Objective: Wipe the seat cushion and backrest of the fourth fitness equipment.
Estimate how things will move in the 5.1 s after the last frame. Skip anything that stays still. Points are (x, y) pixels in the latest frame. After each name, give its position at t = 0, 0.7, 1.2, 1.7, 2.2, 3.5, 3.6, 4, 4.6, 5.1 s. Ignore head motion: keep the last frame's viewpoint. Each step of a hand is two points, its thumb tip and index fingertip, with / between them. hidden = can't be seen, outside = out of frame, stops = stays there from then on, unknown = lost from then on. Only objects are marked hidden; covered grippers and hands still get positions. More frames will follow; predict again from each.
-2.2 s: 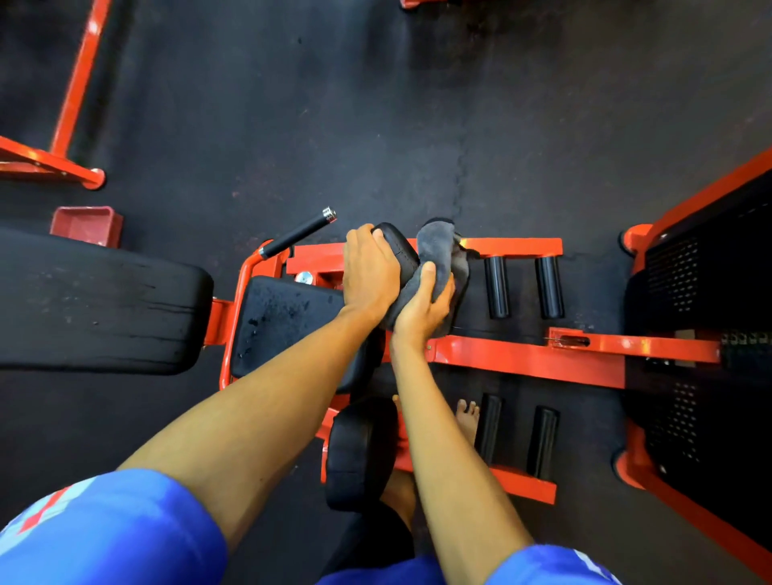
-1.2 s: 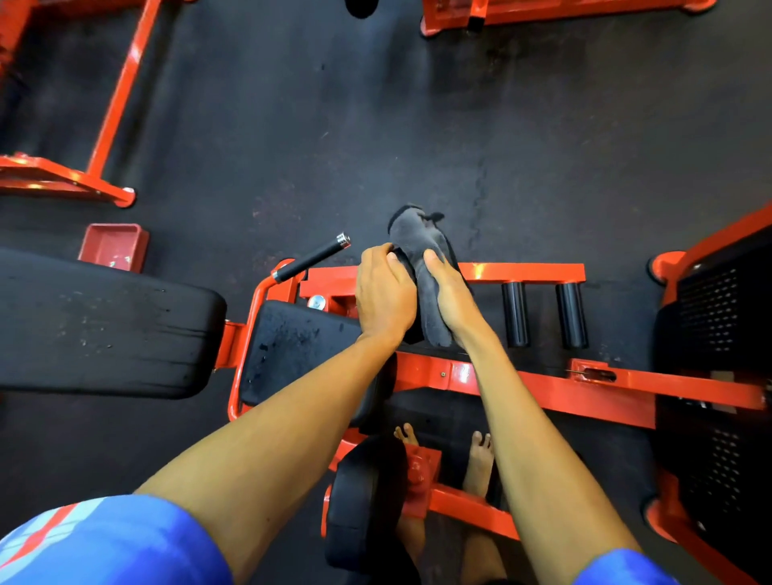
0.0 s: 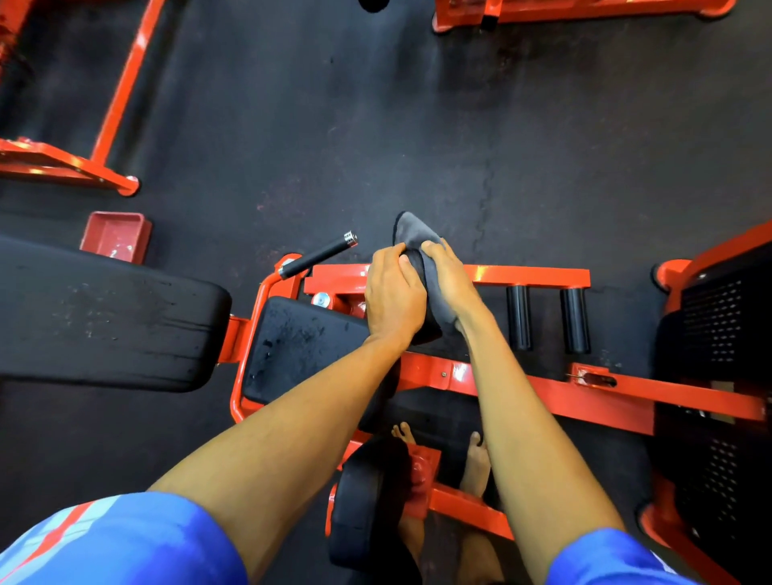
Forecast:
gray microfiber cloth: (426, 265) (444, 288) (449, 337) (425, 358) (286, 434) (206, 460) (210, 457) (236, 433) (283, 388) (301, 384)
left hand: (398, 258)/(402, 249) (402, 257)/(403, 251) (402, 278)/(391, 258) (408, 384)/(393, 381) (236, 467)/(258, 428) (182, 436)/(170, 432) (192, 430)/(180, 425) (233, 396)/(230, 393) (281, 334)/(289, 324) (275, 334)/(286, 313)
right hand: (420, 246)/(409, 254) (436, 258)/(433, 277) (459, 314)/(463, 309) (422, 355)/(454, 334) (271, 425)/(332, 366) (230, 447)/(248, 427) (235, 447)/(256, 440) (258, 430)/(280, 436) (285, 383)/(312, 377) (270, 376)/(303, 353)

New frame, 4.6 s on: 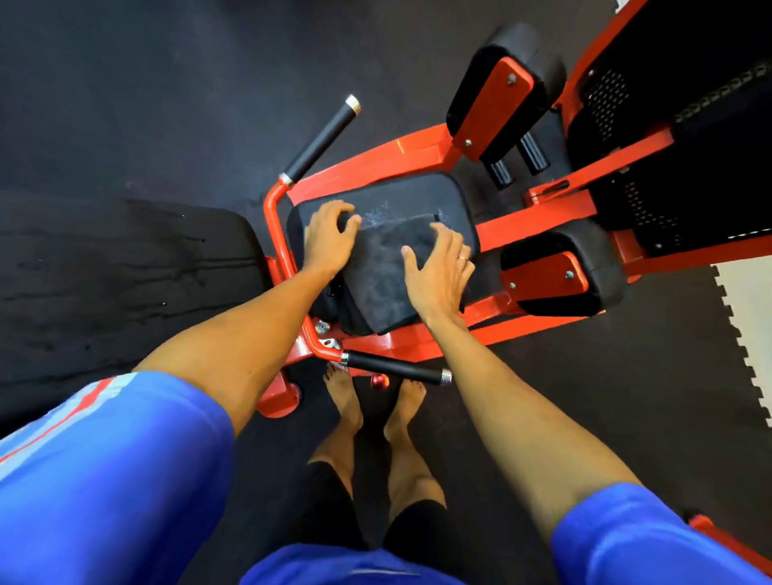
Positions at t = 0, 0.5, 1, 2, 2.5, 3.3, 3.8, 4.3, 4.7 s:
gray microfiber cloth: (388, 271) (394, 267) (401, 228) (428, 206) (427, 200) (439, 219) (446, 226) stops
left hand: (351, 223)/(347, 214) (330, 239)/(327, 213) (338, 227)/(328, 209) (351, 228)/(331, 198) (352, 226)/(331, 197) (376, 222)/(355, 193) stops
right hand: (403, 251)/(426, 231) (352, 282)/(378, 237) (374, 225)/(377, 190) (386, 190)/(401, 174) (390, 182)/(410, 176) (414, 211)/(423, 178) (433, 207)/(459, 185) (462, 193)/(480, 201) (458, 189)/(474, 198)

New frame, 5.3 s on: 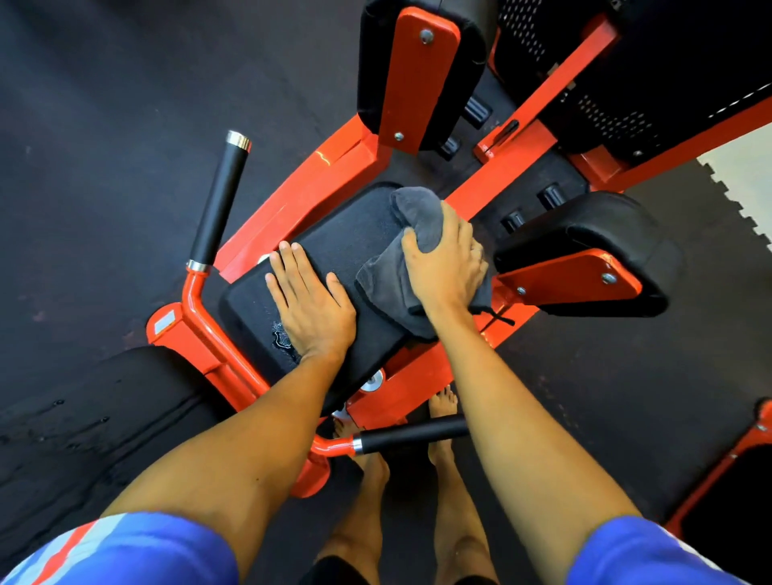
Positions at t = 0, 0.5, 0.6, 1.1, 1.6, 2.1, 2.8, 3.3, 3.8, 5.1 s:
gray microfiber cloth: (416, 263) (417, 299) (415, 298) (390, 333) (394, 346) (395, 328) (363, 309) (341, 289) (291, 274) (271, 299)
left hand: (325, 277)/(288, 249) (329, 280)/(302, 245) (330, 279)/(303, 244) (317, 304)/(298, 268) (296, 314)/(267, 285) (292, 323)/(263, 297) (287, 330)/(257, 304) (287, 329)/(258, 306) (289, 345)/(238, 323) (289, 359)/(254, 359)
right hand: (410, 235)/(443, 209) (419, 279)/(464, 256) (422, 279)/(468, 257) (403, 307)/(450, 284) (362, 339)/(372, 297) (369, 356)/(340, 325) (325, 317)/(297, 284) (301, 312)/(282, 274) (236, 293)/(226, 261) (258, 333)/(238, 326)

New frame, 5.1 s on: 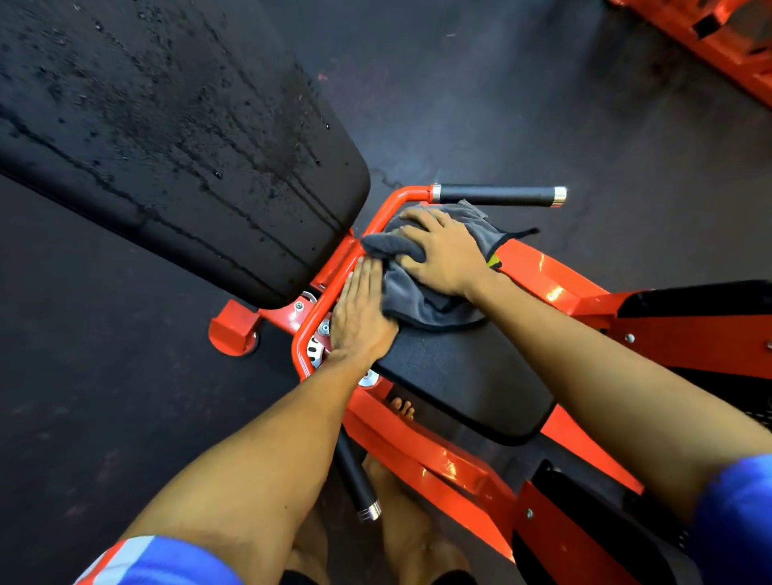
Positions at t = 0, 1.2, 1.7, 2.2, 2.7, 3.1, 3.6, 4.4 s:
gray microfiber cloth: (434, 263) (443, 300) (420, 254) (422, 248) (440, 264) (437, 285) (428, 285) (376, 318)
left hand: (383, 295)/(370, 263) (361, 317)/(346, 288) (359, 312)/(346, 291) (361, 312)/(346, 291) (363, 311)/(347, 291) (369, 300)/(356, 268) (333, 332)/(333, 302) (300, 351)/(300, 323)
right hand: (403, 261)/(398, 241) (407, 330)/(394, 293) (377, 267)/(381, 244) (379, 259)/(385, 237) (403, 262)/(399, 232) (409, 301)/(401, 259) (387, 301)/(384, 262) (342, 360)/(332, 340)

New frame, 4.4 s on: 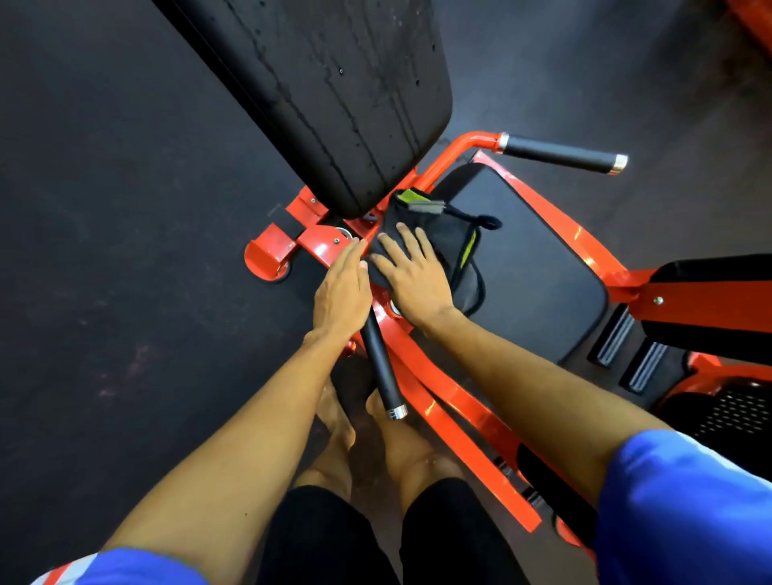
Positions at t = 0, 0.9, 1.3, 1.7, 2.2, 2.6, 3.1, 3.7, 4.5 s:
gray microfiber cloth: (429, 247) (437, 263) (422, 300) (371, 306) (368, 181) (374, 109) (423, 115) (434, 81) (438, 92)
left hand: (360, 263)/(361, 239) (358, 272)/(365, 249) (350, 284)/(357, 254) (322, 238)/(336, 204) (341, 59)/(359, 37) outside outside stops
right hand: (394, 279)/(385, 262) (400, 286)/(384, 262) (386, 306)/(379, 274) (392, 276)/(395, 241) (412, 147)/(447, 126) (371, 24)/(412, 43) (453, 46)/(460, 84) outside/(443, 33) (446, 31)/(453, 66)

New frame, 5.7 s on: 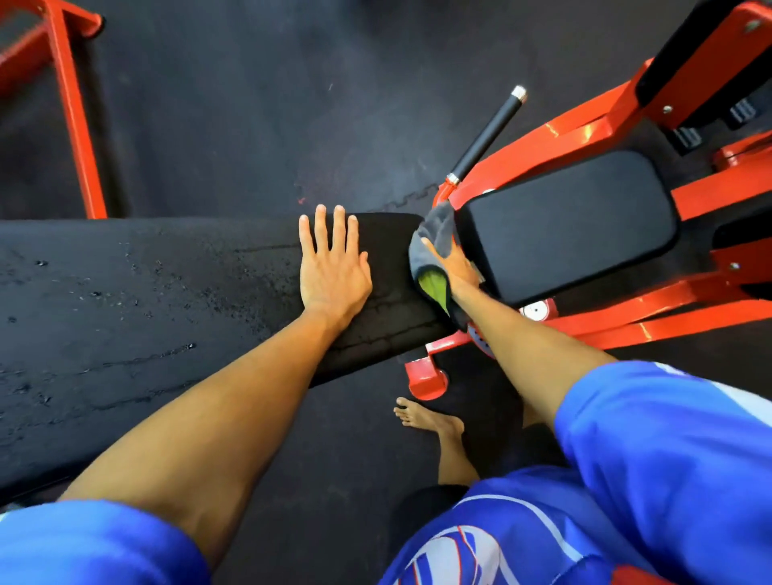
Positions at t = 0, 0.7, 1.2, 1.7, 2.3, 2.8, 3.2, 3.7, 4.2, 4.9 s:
gray microfiber cloth: (439, 261) (440, 287) (454, 306) (433, 321) (393, 347) (369, 354) (372, 310) (365, 278) (366, 253) (319, 230)
left hand: (362, 252)/(346, 215) (372, 283)/(356, 241) (373, 284)/(359, 242) (372, 288)/(361, 246) (319, 303)/(311, 259) (303, 317)/(292, 271) (295, 309)/(288, 265) (275, 276)/(265, 233) (278, 267)/(262, 221) (281, 263)/(263, 217)
right hand: (422, 241)/(450, 234) (430, 272)/(446, 264) (444, 288)/(456, 295) (418, 313)/(450, 308) (372, 351)/(407, 320) (339, 367)/(380, 326) (335, 309)/(358, 276) (331, 265)/(351, 248) (327, 239)/(364, 214) (287, 219)/(304, 215)

